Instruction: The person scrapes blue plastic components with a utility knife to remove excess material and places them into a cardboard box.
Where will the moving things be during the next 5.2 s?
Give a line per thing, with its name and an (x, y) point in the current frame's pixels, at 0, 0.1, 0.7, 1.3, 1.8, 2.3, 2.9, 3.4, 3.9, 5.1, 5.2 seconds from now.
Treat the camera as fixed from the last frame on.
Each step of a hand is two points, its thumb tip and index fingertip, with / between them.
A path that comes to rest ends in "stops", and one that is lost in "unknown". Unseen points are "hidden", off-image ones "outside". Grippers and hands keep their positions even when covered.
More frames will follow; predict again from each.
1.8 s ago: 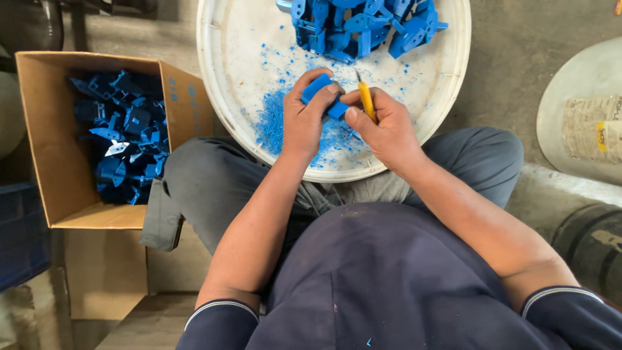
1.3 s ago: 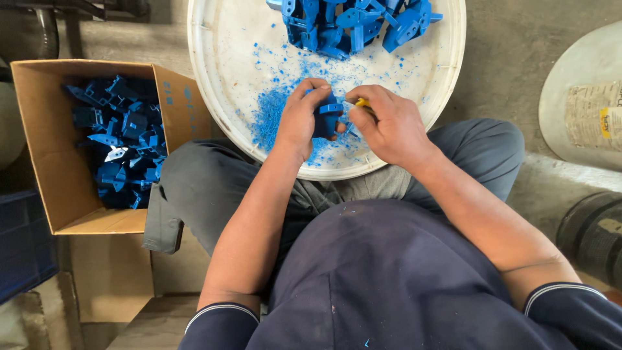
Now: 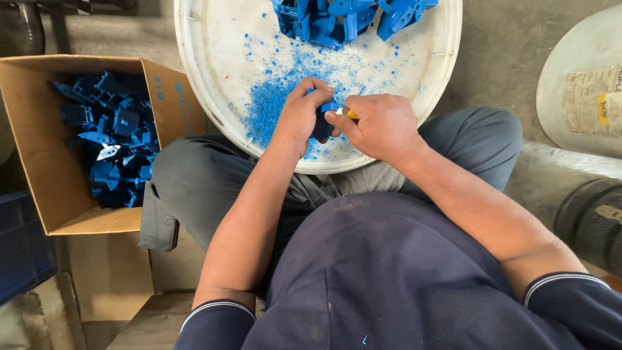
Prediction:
yellow utility knife: (352, 114) (353, 113) (354, 107) (354, 113) (357, 109) (355, 111) (357, 105) (359, 108) (384, 71) (410, 4) (405, 25)
blue plastic component: (325, 121) (325, 119) (323, 99) (312, 92) (327, 121) (326, 124) (324, 119) (325, 125) (197, 73) hidden hidden
blue plastic component: (397, 17) (397, 17) (397, 17) (397, 17) (397, 17) (397, 17) (397, 17) (397, 17) (397, 17) (390, 18) (381, 34)
left hand: (328, 90)/(328, 92) (326, 89)/(328, 89) (327, 88)/(317, 70) (317, 81)/(310, 70) (328, 94)/(331, 96) (328, 96)/(331, 99) (323, 88)/(329, 89) (324, 91)/(331, 94) (204, 69)/(178, 56) (340, 94)/(330, 87) (333, 85)/(332, 87)
right hand: (328, 118)/(356, 122) (327, 119)/(355, 121) (325, 125)/(357, 117) (328, 124)/(350, 117) (328, 124)/(356, 114) (327, 124)/(360, 119) (330, 120)/(355, 114) (337, 116)/(342, 109) (367, 78)/(369, 74) (395, 11)/(403, 3) (388, 33)/(397, 21)

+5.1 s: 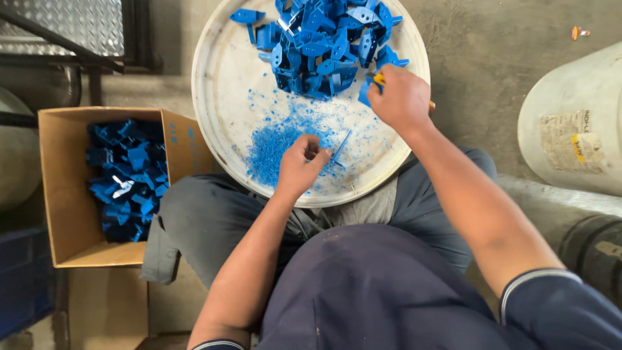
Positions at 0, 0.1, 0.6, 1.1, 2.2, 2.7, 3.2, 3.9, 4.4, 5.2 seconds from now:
yellow utility knife: (383, 82) (379, 99) (341, 154) (329, 147) (329, 153) (330, 159) (330, 168) (339, 154) (334, 150) (334, 153)
blue plastic component: (368, 91) (361, 105) (316, 155) (319, 156) (319, 162) (318, 164) (315, 163) (311, 154) (314, 158) (315, 161)
left hand: (328, 151)/(320, 144) (322, 144)/(322, 145) (300, 134)/(317, 139) (302, 126)/(310, 142) (305, 128)/(310, 134) (308, 130)/(310, 135) (305, 130)/(308, 134) (295, 130)/(304, 136) (299, 133)/(307, 142) (302, 134)/(308, 147)
right hand: (371, 86)/(378, 81) (365, 105)/(372, 96) (338, 161)/(331, 147) (329, 148)/(322, 141) (308, 190)/(329, 153) (309, 190)/(333, 161) (306, 187)/(334, 171) (319, 160)/(331, 154) (310, 172)/(330, 150) (311, 174)/(334, 154)

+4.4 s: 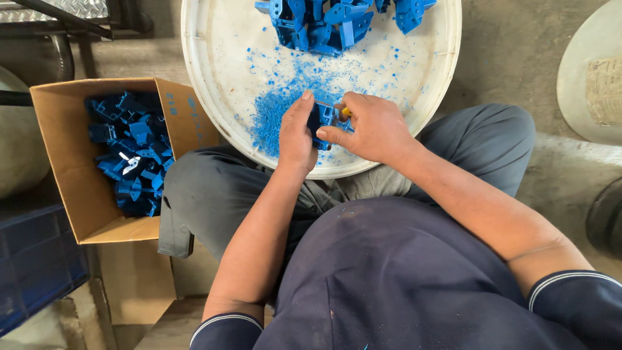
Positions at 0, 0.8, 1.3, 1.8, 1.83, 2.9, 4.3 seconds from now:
yellow utility knife: (346, 113) (346, 116) (346, 118) (343, 125) (343, 125) (342, 118) (345, 120)
left hand: (306, 95)/(315, 105) (310, 96)/(317, 111) (312, 97)/(317, 113) (316, 99)/(318, 118) (316, 99)/(319, 120) (306, 97)/(314, 120) (321, 113)/(312, 108)
right hand: (320, 138)/(342, 113) (321, 140)/(346, 117) (321, 142)/(345, 119) (319, 142)/(348, 129) (321, 142)/(349, 131) (325, 141)/(347, 118) (319, 137)/(347, 127)

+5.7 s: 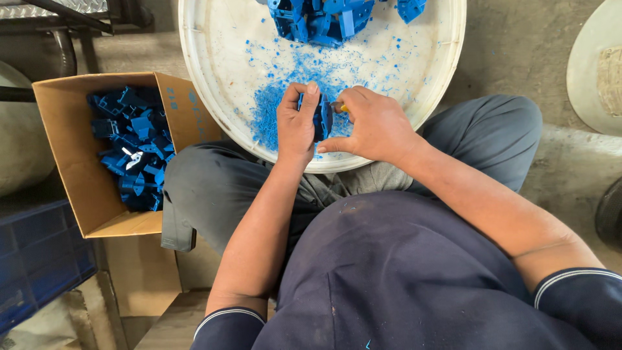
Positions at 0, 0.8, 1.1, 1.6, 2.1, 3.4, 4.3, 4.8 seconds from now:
yellow utility knife: (343, 108) (341, 113) (340, 113) (336, 120) (339, 119) (339, 119) (340, 127) (345, 111)
blue plastic component: (323, 117) (325, 122) (324, 122) (322, 121) (324, 121) (323, 118) (313, 109) (316, 105)
left hand: (314, 87)/(315, 101) (320, 90)/(319, 105) (320, 91)/(319, 104) (318, 89)/(316, 105) (321, 90)/(318, 107) (319, 86)/(316, 105) (293, 82)/(297, 95) (290, 85)/(295, 91)
right hand: (322, 154)/(342, 108) (319, 155)/(340, 110) (318, 158)/(339, 113) (317, 153)/(340, 120) (318, 153)/(342, 120) (319, 149)/(342, 121) (318, 141)/(347, 134) (319, 127)/(348, 119)

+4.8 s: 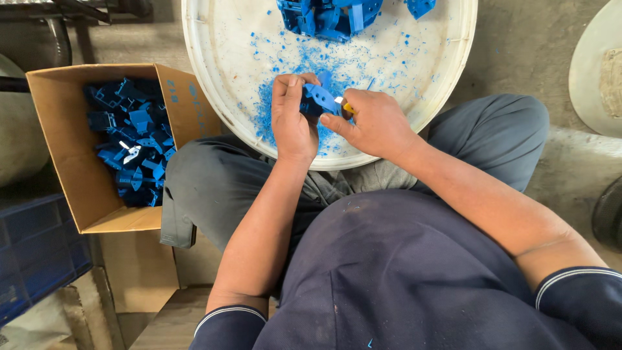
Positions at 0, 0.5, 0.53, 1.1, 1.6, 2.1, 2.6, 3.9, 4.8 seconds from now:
yellow utility knife: (348, 107) (348, 110) (348, 110) (348, 114) (347, 117) (350, 85) (339, 102) (350, 107) (353, 105)
blue plastic component: (319, 100) (320, 102) (320, 102) (320, 101) (321, 99) (323, 110) (324, 114) (322, 103) (323, 105)
left hand: (293, 79)/(299, 85) (296, 82)/(301, 88) (296, 82)/(301, 88) (296, 82)/(302, 88) (296, 81)/(302, 86) (309, 79)/(315, 91) (313, 81)/(316, 94) (317, 78)/(312, 88) (321, 78)/(315, 94)
right hand: (322, 123)/(351, 115) (324, 121)/(349, 115) (324, 122)/(350, 116) (325, 121)/(348, 121) (327, 120)/(353, 124) (338, 83)/(351, 80) (337, 101)/(349, 98) (326, 131)/(348, 109) (327, 132)/(346, 105)

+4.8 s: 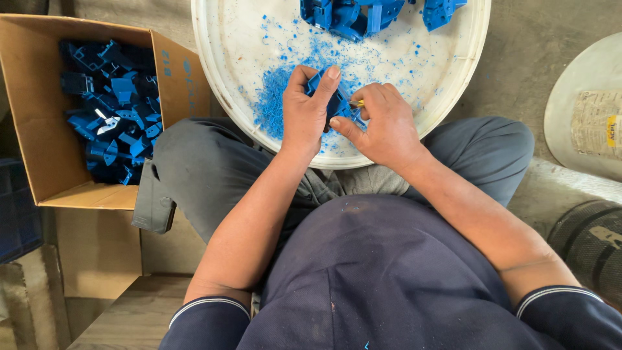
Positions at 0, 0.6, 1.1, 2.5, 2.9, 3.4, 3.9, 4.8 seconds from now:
yellow utility knife: (361, 103) (358, 104) (355, 106) (356, 113) (360, 113) (362, 104) (349, 113) (348, 115)
blue plastic component: (330, 98) (330, 97) (328, 97) (331, 105) (333, 97) (337, 112) (333, 119) (332, 120)
right hand: (331, 126)/(353, 102) (331, 127)/(355, 105) (330, 127)/(351, 106) (324, 140)/(353, 117) (337, 119)/(352, 111) (337, 119)/(349, 101) (323, 146)/(349, 114) (322, 147)/(350, 118)

